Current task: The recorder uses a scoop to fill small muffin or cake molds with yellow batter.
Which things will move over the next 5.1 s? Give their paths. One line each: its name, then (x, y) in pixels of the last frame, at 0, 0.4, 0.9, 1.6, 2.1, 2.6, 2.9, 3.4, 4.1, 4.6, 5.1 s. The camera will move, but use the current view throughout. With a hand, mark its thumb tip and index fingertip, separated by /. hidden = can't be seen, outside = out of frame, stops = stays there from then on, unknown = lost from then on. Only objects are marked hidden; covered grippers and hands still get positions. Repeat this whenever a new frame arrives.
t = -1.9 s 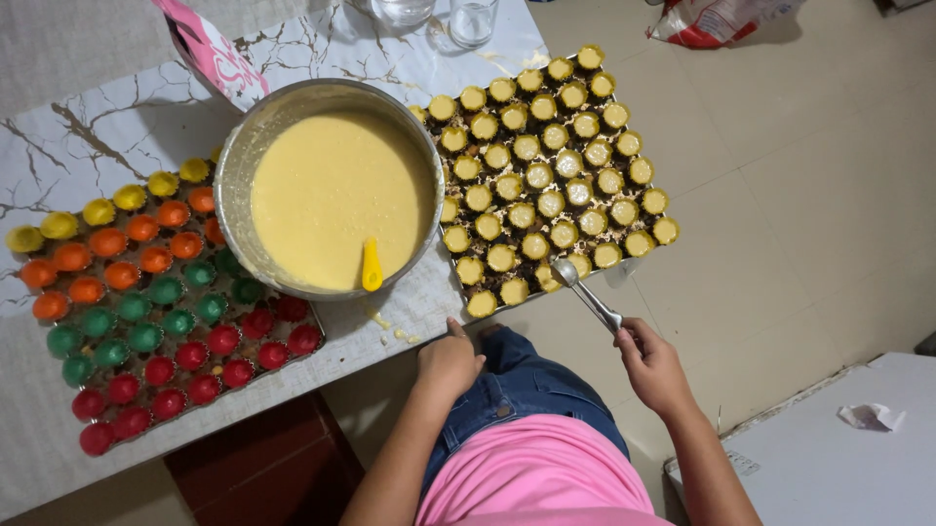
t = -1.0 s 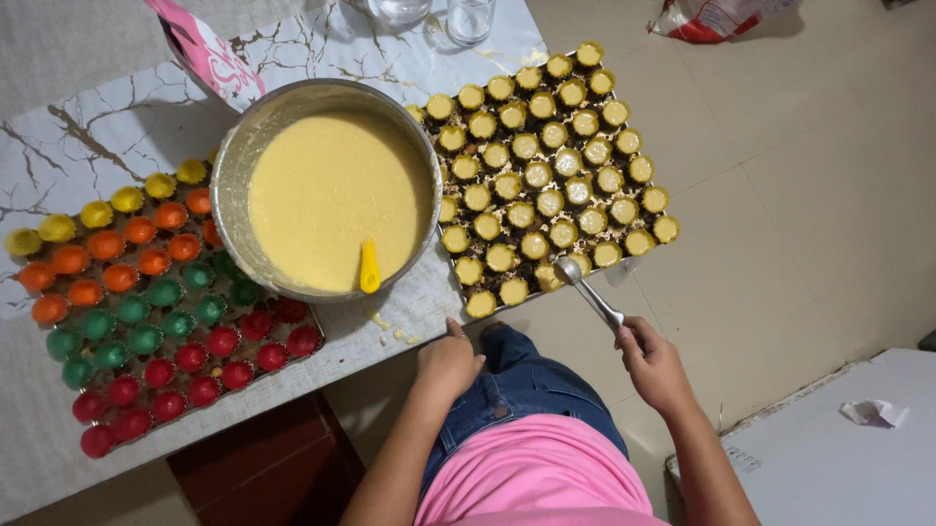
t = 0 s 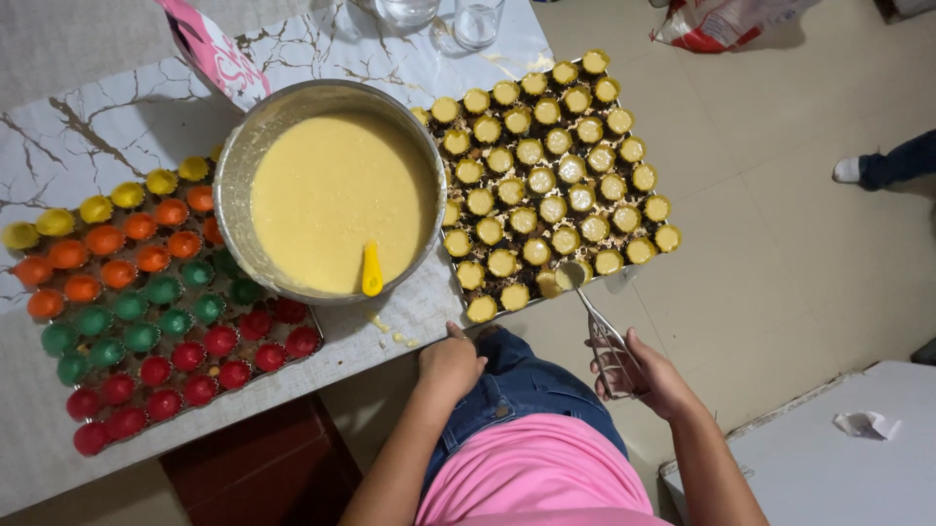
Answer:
metal batter scoop: (601, 326) (578, 253) (567, 235) (566, 235) (572, 247) (575, 250) (577, 247) (585, 253) (594, 194) (593, 193) (606, 194)
right hand: (631, 327)/(592, 343) (605, 278)/(590, 292) (590, 258)/(593, 258) (592, 261)/(595, 258) (599, 260)/(590, 283) (604, 256)/(587, 278) (605, 256)/(593, 279) (615, 254)/(585, 275) (611, 215)/(619, 213) (608, 215)/(618, 215) (638, 203)/(610, 218)

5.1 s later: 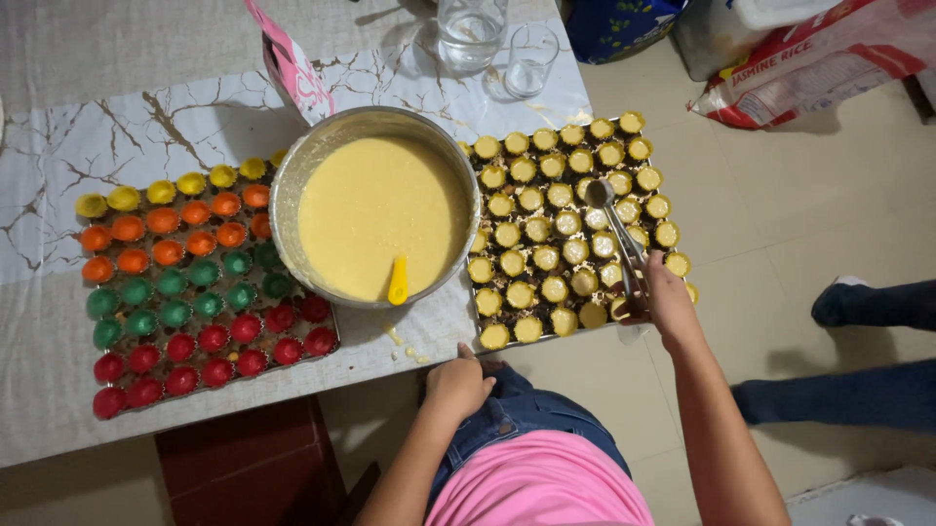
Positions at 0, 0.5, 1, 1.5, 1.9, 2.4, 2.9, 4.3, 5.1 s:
metal batter scoop: (623, 243) (447, 220) (349, 269) (366, 280) (437, 270) (471, 298) (563, 292) (515, 272) (396, 233)
left hand: (491, 382)/(457, 343) (489, 371)/(464, 340) (481, 371)/(459, 338) (479, 371)/(462, 337) (483, 390)/(464, 348) (486, 370)/(488, 343) (484, 383)/(454, 339) (493, 376)/(459, 349) (481, 364)/(453, 330)
right hand: (652, 254)/(625, 266) (465, 235)/(484, 240) (346, 263)/(388, 275) (361, 266)/(396, 291) (468, 271)/(450, 297) (500, 308)/(472, 321) (595, 305)/(554, 315) (535, 273)/(519, 295) (414, 237)/(439, 249)

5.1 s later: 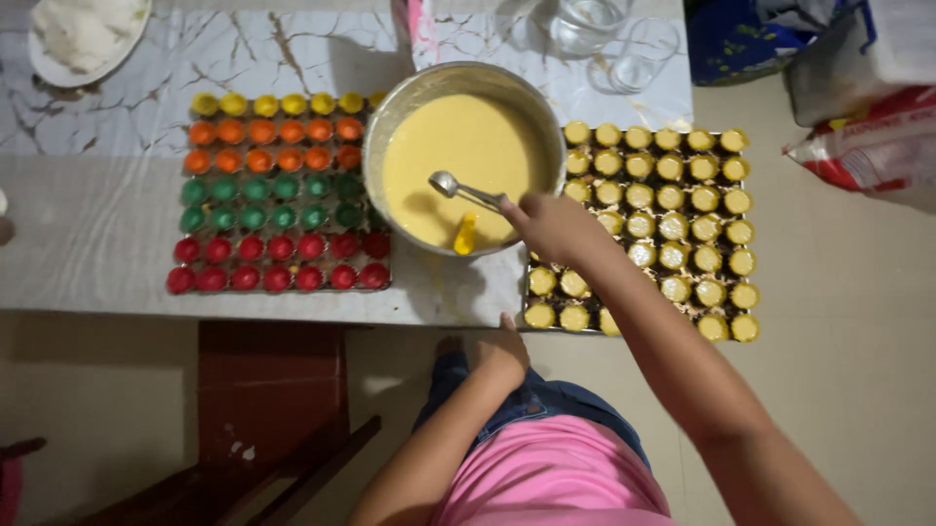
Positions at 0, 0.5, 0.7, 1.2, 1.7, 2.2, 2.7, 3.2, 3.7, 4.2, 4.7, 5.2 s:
metal batter scoop: (484, 199) (451, 208) (460, 212) (573, 242) (581, 314) (577, 316) (572, 317) (584, 335) (599, 335) (648, 284) (703, 206) (653, 175)
left hand: (519, 351)/(499, 312) (515, 366)/(499, 313) (512, 362)/(496, 309) (512, 363)/(496, 319) (517, 364)/(496, 319) (517, 365)/(494, 321) (516, 366)/(494, 322) (518, 368)/(494, 322) (514, 372)/(500, 320) (515, 381)/(506, 326) (513, 368)/(502, 321) (516, 359)/(505, 313)
right hand: (502, 205)/(519, 224) (453, 188)/(493, 226) (464, 190)/(486, 229) (616, 255)/(577, 286) (608, 342)/(596, 359) (601, 346)/(598, 360) (595, 345)/(594, 354) (612, 345)/(589, 364) (637, 333)/(593, 355) (715, 288)/(641, 311) (753, 218)/(694, 238) (671, 194)/(675, 207)

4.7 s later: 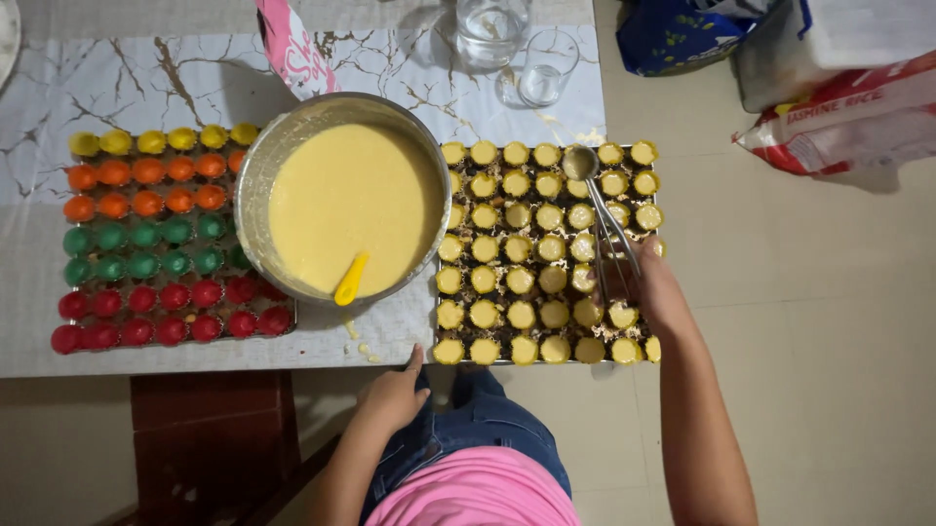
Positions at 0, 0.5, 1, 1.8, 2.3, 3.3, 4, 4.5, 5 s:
metal batter scoop: (605, 222) (553, 190) (548, 183) (581, 200) (583, 198) (577, 200) (577, 205) (389, 251) (325, 275)
right hand: (651, 237)/(600, 255) (569, 211)/(579, 222) (568, 202)/(578, 218) (601, 212)/(587, 231) (597, 215)/(613, 225) (595, 221)/(609, 228) (590, 228)/(599, 234) (422, 268)/(429, 286) (328, 268)/(363, 285)

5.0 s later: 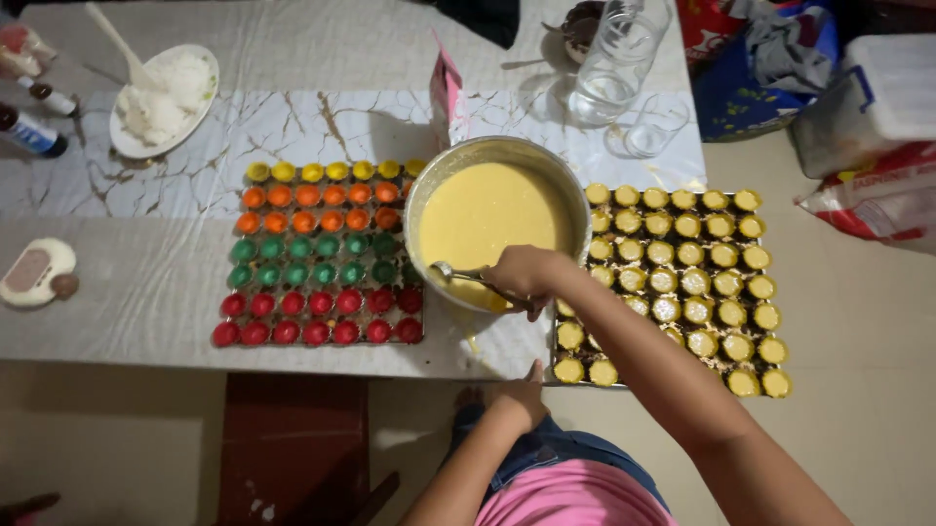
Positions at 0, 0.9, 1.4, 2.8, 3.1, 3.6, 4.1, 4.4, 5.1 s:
metal batter scoop: (486, 282) (480, 325) (705, 253) (724, 249) (724, 252) (706, 266) (749, 246) (755, 242) (756, 245)
left hand: (545, 412)/(535, 359) (533, 393)/(521, 357) (541, 410)/(532, 355) (553, 403)/(532, 354) stops
right hand: (493, 275)/(515, 294) (507, 334)/(477, 351) (711, 280)/(688, 290) (733, 270)/(724, 280) (737, 271)/(718, 278) (732, 275)/(701, 285) (757, 263)/(757, 278) (764, 259)/(769, 270) (775, 258)/(753, 271)

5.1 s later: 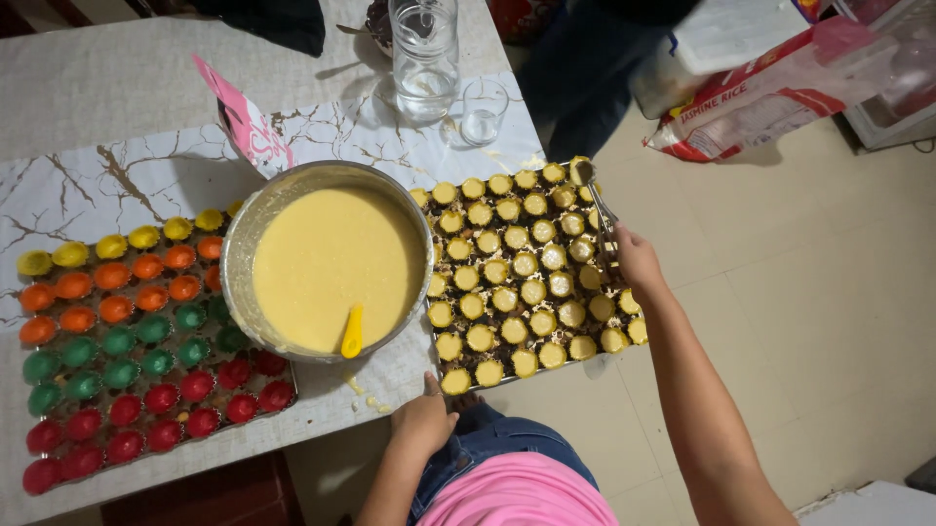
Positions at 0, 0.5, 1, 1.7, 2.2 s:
metal batter scoop: (603, 213) (628, 214) (629, 210) stops
right hand: (619, 224)/(607, 237) (644, 227)/(623, 239) (643, 223)/(649, 245) (640, 222)/(647, 244) (639, 225)/(641, 246)

